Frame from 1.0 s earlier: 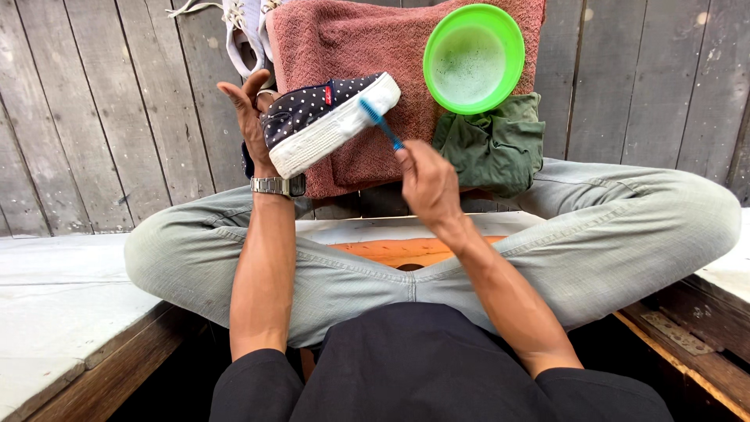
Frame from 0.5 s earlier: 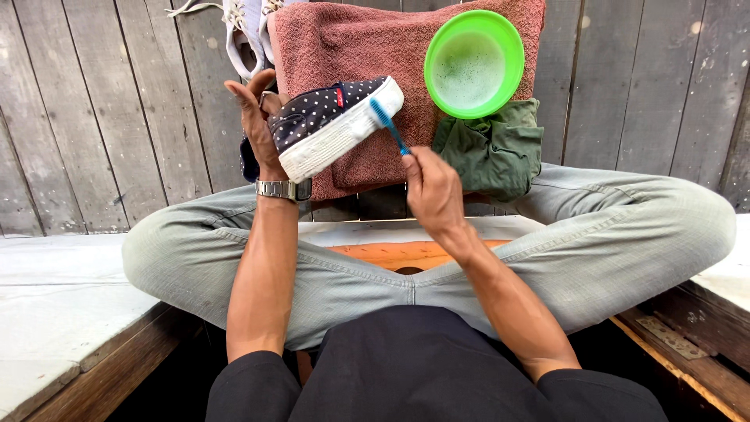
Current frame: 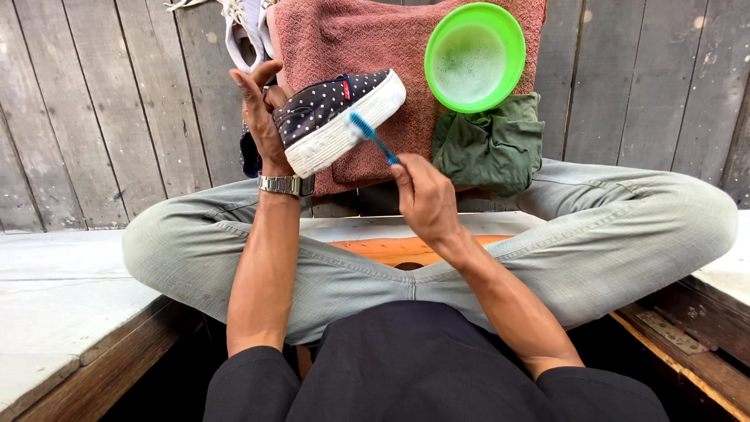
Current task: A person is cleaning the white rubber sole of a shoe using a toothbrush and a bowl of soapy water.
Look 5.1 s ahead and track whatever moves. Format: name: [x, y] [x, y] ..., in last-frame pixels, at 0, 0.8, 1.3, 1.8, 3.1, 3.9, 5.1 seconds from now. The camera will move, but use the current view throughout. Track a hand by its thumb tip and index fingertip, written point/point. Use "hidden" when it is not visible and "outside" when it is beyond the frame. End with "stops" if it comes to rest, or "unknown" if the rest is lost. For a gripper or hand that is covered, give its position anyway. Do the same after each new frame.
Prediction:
blue toothbrush: [379, 142] [404, 117] [366, 155] [401, 119] [387, 131] [407, 113] [397, 117]
left hand: [240, 78]/[280, 66] [236, 74]/[277, 62] [241, 74]/[279, 63] [238, 73]/[278, 60] [229, 87]/[271, 67] stops
right hand: [397, 169]/[397, 163] [415, 144]/[417, 146] [387, 179]/[387, 169] [413, 146]/[415, 149] [402, 153]/[403, 152] [419, 137]/[417, 137] [413, 136]/[406, 143]

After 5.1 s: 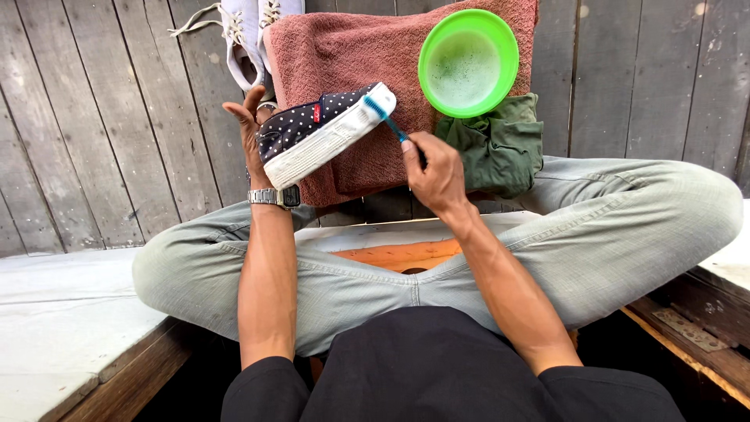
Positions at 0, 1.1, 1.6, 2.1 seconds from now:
blue toothbrush: [391, 124] [408, 113] [404, 115] [399, 114]
left hand: [230, 110]/[264, 88] [231, 105]/[273, 92] [224, 111]/[259, 134] [223, 105]/[260, 131]

